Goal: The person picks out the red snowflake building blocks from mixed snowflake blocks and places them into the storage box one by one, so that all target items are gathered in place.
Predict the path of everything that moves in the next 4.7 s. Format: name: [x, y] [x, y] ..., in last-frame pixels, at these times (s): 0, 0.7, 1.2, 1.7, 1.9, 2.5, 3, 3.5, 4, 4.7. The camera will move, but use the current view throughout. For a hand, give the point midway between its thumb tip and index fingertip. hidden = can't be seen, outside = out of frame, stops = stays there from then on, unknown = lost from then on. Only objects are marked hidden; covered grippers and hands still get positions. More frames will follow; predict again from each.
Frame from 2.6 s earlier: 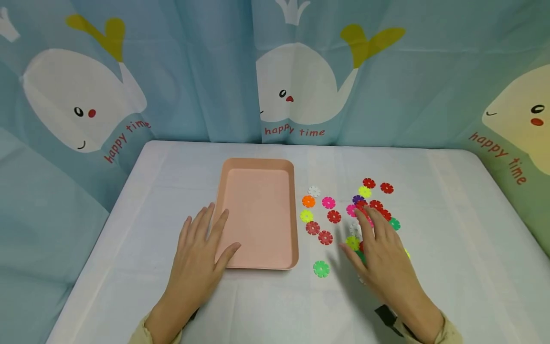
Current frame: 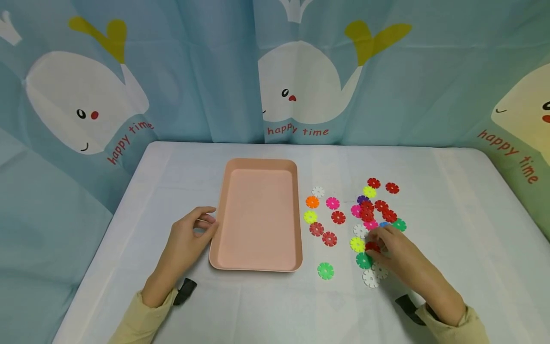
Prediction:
red snowflake block: [373, 247] [372, 247] [374, 247] [373, 248] [371, 248] [364, 244] [350, 238] [338, 235] [322, 231] [305, 229]
right hand: [378, 252] [377, 251] [379, 251] [379, 249] [377, 249] [370, 243] [356, 237] [345, 236] [331, 232] [312, 230]

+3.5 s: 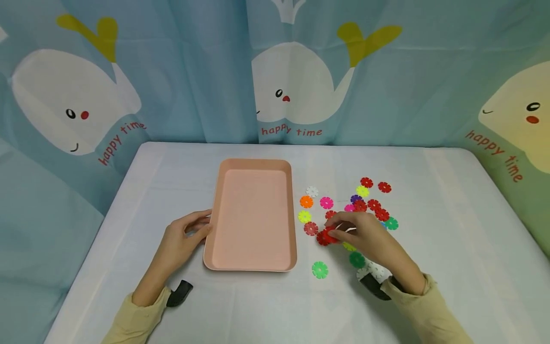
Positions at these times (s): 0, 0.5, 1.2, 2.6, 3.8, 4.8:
red snowflake block: [332, 234] [317, 230] [299, 229] [271, 223] [263, 226] [261, 228]
right hand: [339, 235] [325, 231] [306, 229] [279, 224] [272, 226] [273, 228]

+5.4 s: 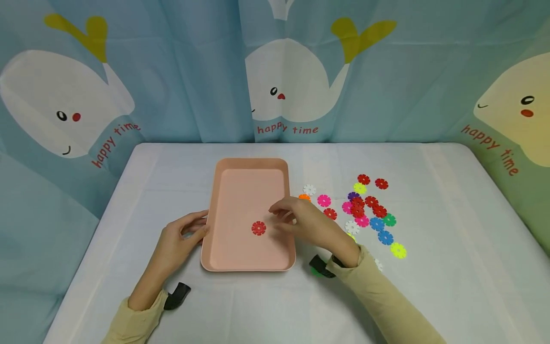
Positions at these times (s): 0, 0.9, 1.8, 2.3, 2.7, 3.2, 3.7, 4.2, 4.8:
red snowflake block: hidden [321, 238] [321, 238] [321, 238] [321, 238] [321, 236] [321, 236] [317, 231] [308, 225]
right hand: [284, 221] [304, 224] [323, 230] [329, 230] [329, 235] [329, 239] [328, 239] [324, 234] [316, 227]

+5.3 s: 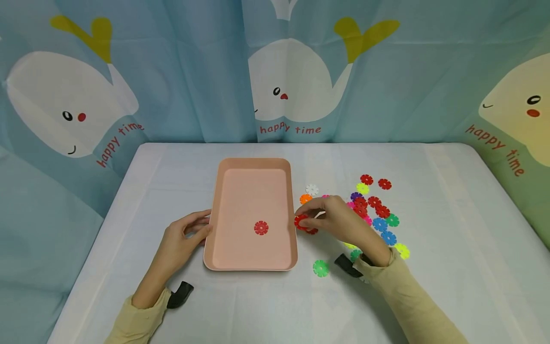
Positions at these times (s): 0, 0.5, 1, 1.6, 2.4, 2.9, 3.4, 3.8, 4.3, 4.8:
red snowflake block: [302, 221] [291, 218] [282, 217] [274, 220] [268, 224] stops
right hand: [309, 222] [299, 218] [290, 217] [282, 219] [278, 224] [278, 226] [276, 226] [277, 226] [282, 225] [290, 225]

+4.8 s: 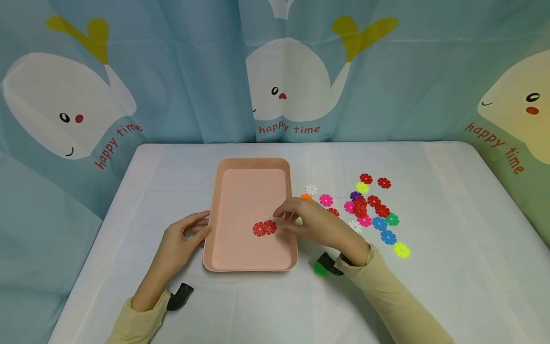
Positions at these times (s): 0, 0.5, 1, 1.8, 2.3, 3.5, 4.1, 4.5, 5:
red snowflake block: [310, 227] [310, 227] [310, 227] [310, 227] [310, 227] [310, 227] [309, 227] [306, 224] [301, 220]
right hand: [289, 225] [298, 225] [305, 225] [320, 225] [319, 226] [317, 231] [316, 226] [314, 222] [309, 218]

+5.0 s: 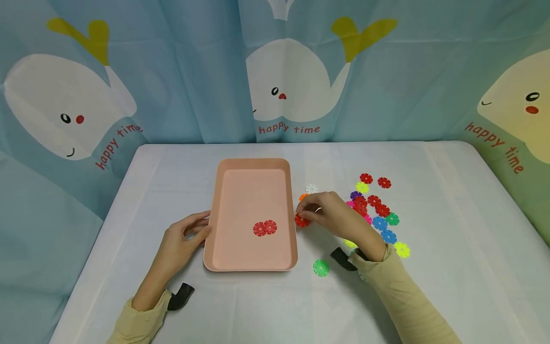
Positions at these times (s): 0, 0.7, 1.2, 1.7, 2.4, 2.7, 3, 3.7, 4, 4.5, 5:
red snowflake block: [302, 220] [290, 216] [281, 214] [270, 215] [266, 215] stops
right hand: [309, 218] [297, 214] [289, 215] [278, 215] [274, 216] [273, 215] [272, 215] [271, 214] [271, 214] [276, 212] [283, 213]

